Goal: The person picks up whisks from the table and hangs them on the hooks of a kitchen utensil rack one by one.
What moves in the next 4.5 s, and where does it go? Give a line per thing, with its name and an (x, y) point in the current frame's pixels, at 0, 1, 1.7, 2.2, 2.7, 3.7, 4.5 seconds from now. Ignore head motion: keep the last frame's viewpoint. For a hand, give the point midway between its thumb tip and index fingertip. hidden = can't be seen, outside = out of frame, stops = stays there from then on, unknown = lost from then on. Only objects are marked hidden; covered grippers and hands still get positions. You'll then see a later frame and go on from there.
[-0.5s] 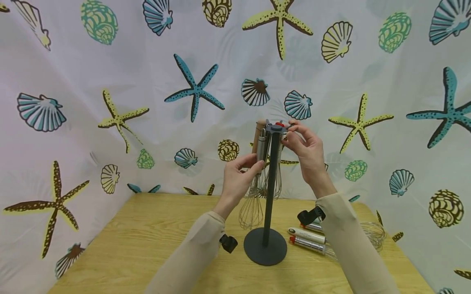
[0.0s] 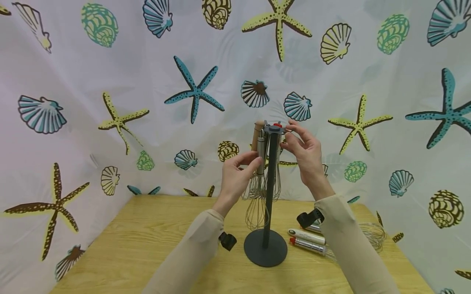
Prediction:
left hand: (246, 156) (243, 142) (242, 130) (250, 126) (253, 128) (252, 130) (252, 132)
right hand: (269, 134) (273, 135) (275, 154) (277, 171) (278, 192) (285, 220) (284, 235)

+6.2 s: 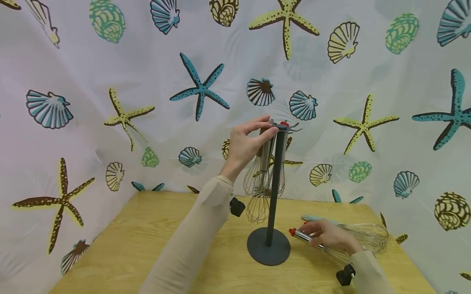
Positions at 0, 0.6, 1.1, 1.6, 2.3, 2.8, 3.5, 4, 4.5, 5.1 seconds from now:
steel whisk with red tip: (324, 247) (317, 235) (315, 228) (313, 221) (311, 198) (309, 186) (303, 179) (302, 173) (302, 164) (302, 163)
right hand: (284, 226) (283, 211) (285, 202) (286, 194) (285, 176) (284, 165) (282, 155) (282, 149) (282, 142) (282, 139)

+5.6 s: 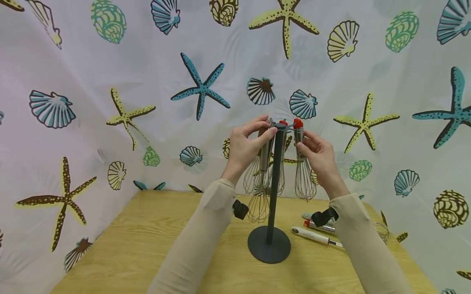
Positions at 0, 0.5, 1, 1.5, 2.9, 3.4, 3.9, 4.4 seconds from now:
steel whisk with red tip: (302, 161) (302, 160) (298, 161) (294, 164) (289, 163) stops
right hand: (281, 138) (279, 140) (277, 141) (273, 143) (271, 146) (272, 148) (276, 153) (279, 160)

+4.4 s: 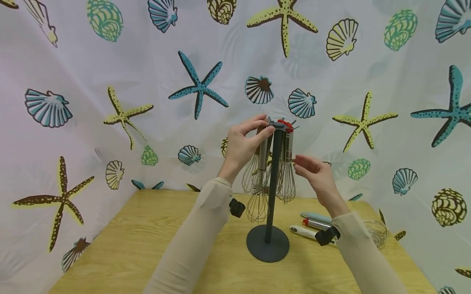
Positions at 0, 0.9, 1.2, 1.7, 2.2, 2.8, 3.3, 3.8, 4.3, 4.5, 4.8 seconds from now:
right hand: (277, 160) (284, 177) (288, 181) (287, 191) (287, 202) (288, 211) (287, 215) (287, 220) (288, 226) stops

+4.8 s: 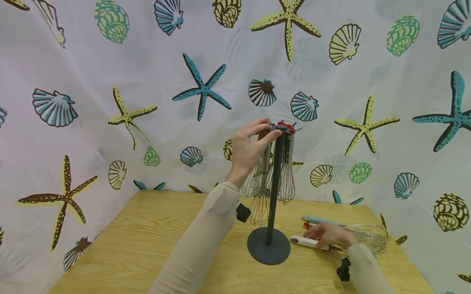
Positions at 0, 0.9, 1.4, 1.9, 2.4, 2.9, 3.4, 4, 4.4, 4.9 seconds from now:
small white-handled whisk: (329, 247) (322, 234) (320, 222) (319, 216) (314, 212) (313, 203) (312, 196) (309, 188) (306, 183) (304, 176)
right hand: (290, 232) (288, 215) (291, 203) (292, 196) (290, 189) (290, 180) (290, 174) (288, 166) (285, 162) (284, 155)

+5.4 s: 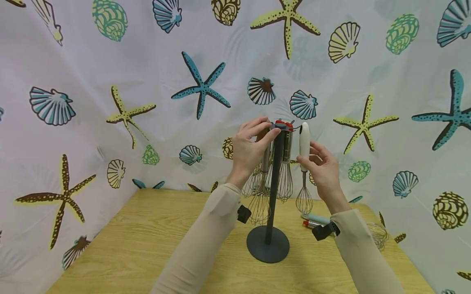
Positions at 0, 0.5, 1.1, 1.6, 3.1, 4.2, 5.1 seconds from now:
small white-handled whisk: (304, 169) (303, 169) (301, 169) (297, 170) (289, 169) stops
right hand: (284, 149) (281, 148) (278, 149) (276, 150) (275, 153) (282, 167) (292, 187)

